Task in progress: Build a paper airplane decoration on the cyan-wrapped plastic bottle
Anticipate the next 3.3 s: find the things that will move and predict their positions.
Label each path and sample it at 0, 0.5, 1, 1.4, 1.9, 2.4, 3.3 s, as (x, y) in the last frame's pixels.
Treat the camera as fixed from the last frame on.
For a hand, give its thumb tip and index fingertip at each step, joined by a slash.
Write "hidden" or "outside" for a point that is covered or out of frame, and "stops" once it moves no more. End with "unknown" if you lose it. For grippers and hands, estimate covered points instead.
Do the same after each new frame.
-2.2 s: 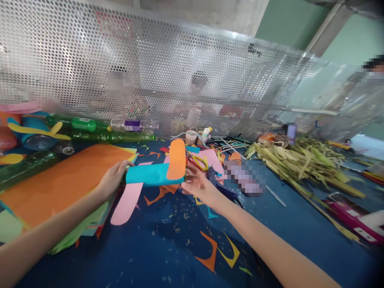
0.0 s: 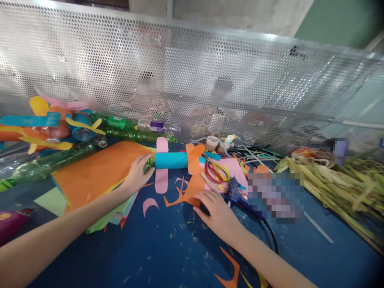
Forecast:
cyan paper strip: (212, 156) (212, 156) (212, 156) (212, 156) (211, 153) (210, 152) (186, 175)
left hand: (152, 167)/(153, 155) (157, 171)/(162, 166) (180, 212)/(190, 202) (198, 227)/(208, 205) (198, 238)/(209, 210) (192, 209)/(197, 188) (176, 170)/(177, 171)
right hand: (196, 206)/(193, 199) (199, 201)/(196, 202) (201, 200)/(197, 199) (213, 174)/(211, 175) (216, 151)/(217, 149) (229, 155)/(226, 145) (202, 173)/(204, 174)

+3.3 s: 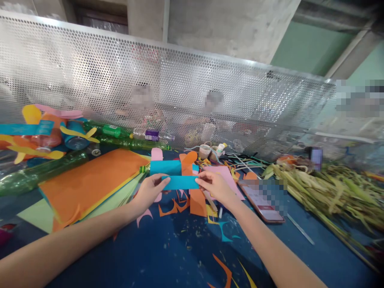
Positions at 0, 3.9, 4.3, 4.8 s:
cyan paper strip: (181, 182) (172, 173) (173, 174) (177, 180)
red and yellow scissors: hidden (220, 179) (204, 177) (203, 178)
left hand: (171, 178)/(172, 179) (168, 170)/(167, 170) (167, 172)/(169, 170) (168, 170)/(170, 172)
right hand: (196, 180)/(197, 181) (210, 172)/(210, 184) (205, 175)/(207, 177) (187, 175)/(188, 173)

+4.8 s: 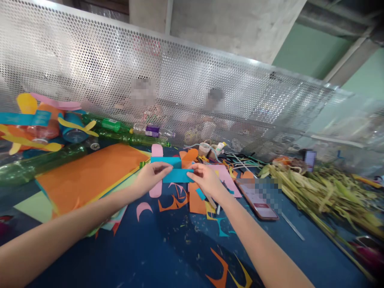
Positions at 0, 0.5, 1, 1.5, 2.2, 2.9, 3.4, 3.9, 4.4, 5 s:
cyan-wrapped bottle airplane: (167, 162) (166, 164) (170, 167) (171, 169) (170, 168) (165, 155) (170, 158) (177, 169) stops
dark blue hot glue gun: (229, 204) (229, 204) (229, 204) (229, 204) (229, 204) (229, 204) (226, 200) (252, 178) (185, 186) (178, 185)
cyan paper strip: (178, 176) (183, 155) (170, 166) (169, 169) (170, 169) (194, 197) (182, 201) stops
left hand: (169, 166)/(171, 168) (158, 167)/(155, 156) (160, 179)/(159, 163) (158, 169)/(161, 162) (160, 172)/(162, 161) (155, 158)/(156, 157) (161, 163)/(160, 159) (167, 177)/(166, 163) (168, 181)/(167, 166) (168, 182)/(166, 166)
right hand: (188, 172)/(189, 170) (198, 153)/(196, 151) (178, 160)/(177, 159) (176, 162)/(175, 161) (180, 161)/(178, 160) (202, 187)/(199, 185) (234, 210)/(229, 202) (236, 181)/(234, 178) (180, 189)/(181, 198) (175, 188)/(177, 200)

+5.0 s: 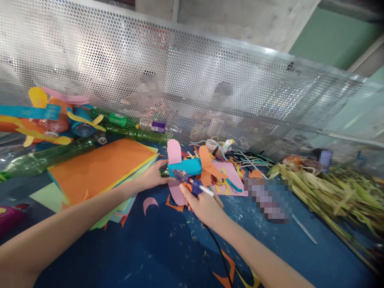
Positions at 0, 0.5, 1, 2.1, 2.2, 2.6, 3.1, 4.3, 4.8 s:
dark blue hot glue gun: (190, 183) (190, 183) (195, 182) (197, 179) (201, 179) (209, 177) (219, 193) (231, 214) (231, 214)
cyan paper strip: (191, 198) (191, 198) (191, 198) (191, 198) (191, 198) (191, 198) (191, 198) (198, 184) (184, 173)
right hand: (182, 185)/(184, 196) (182, 184)/(184, 197) (187, 184)/(189, 197) (189, 183)/(193, 197) (192, 182)/(197, 197) (198, 179)/(204, 192) (216, 201)/(213, 194) (208, 179)/(205, 179) (187, 164)/(185, 164)

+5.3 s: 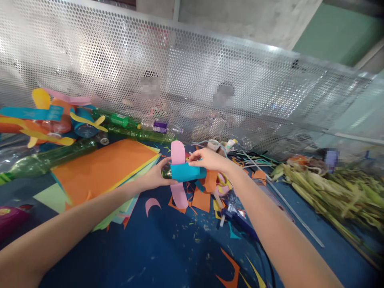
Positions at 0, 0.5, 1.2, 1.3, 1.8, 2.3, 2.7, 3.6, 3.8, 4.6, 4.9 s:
cyan-wrapped bottle airplane: (188, 171) (189, 171) (188, 172) (188, 172) (187, 171) (186, 171) (185, 171) (184, 171) (184, 171) (184, 164) (179, 159)
cyan paper strip: (187, 173) (187, 172) (185, 175) (185, 175) (185, 173) (184, 173) (183, 172) (181, 172) (181, 172) (183, 165) (179, 161)
left hand: (176, 182)/(176, 160) (177, 182)/(176, 160) (174, 171)/(176, 161) (174, 172)/(176, 161) (174, 171)/(177, 163) (172, 169)/(170, 159) (172, 169)/(174, 166) (173, 171)/(175, 164) (172, 172)/(175, 163) (172, 168)/(171, 160) (168, 161)/(167, 152)
right hand: (190, 164)/(189, 164) (190, 165)/(189, 165) (189, 166)/(188, 166) (188, 166)/(187, 166) (199, 164)/(193, 161) (194, 171)/(188, 168) (188, 167)/(186, 164) (183, 171)/(182, 164) (186, 171)/(186, 163) (236, 177)/(238, 178) (237, 223)/(237, 211)

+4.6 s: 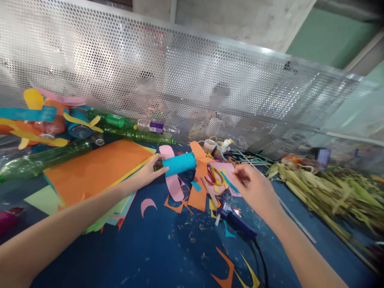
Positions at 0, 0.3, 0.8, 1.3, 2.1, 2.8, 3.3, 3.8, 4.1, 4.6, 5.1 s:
cyan-wrapped bottle airplane: (179, 164) (175, 160) stops
dark blue hot glue gun: (233, 216) (234, 212) (239, 195) (235, 205) stops
cyan paper strip: (179, 166) (175, 161) (173, 160) (170, 159) (173, 161) stops
orange paper rectangle: (198, 196) (198, 196) (198, 196) (198, 196) (198, 196) (198, 196) (199, 193) (197, 207) (194, 215) (192, 225) (193, 230)
left hand: (168, 168)/(167, 160) (164, 161)/(162, 153) (163, 163)/(159, 150) (160, 158)/(157, 148) (190, 223)/(200, 209) (189, 221)/(203, 208) (192, 225)/(204, 211) (189, 215)/(198, 204) (186, 204)/(193, 193) (182, 196)/(189, 182) (183, 196)/(188, 192)
right hand: (230, 176)/(232, 177) (232, 221)/(232, 210) (242, 204)/(239, 192) (239, 213)/(234, 199) (208, 229)/(200, 214) (208, 231)/(200, 216) (209, 229)/(203, 209) (217, 229)/(202, 217) (213, 240)/(199, 233) (211, 253)/(200, 247) (210, 264)/(208, 262)

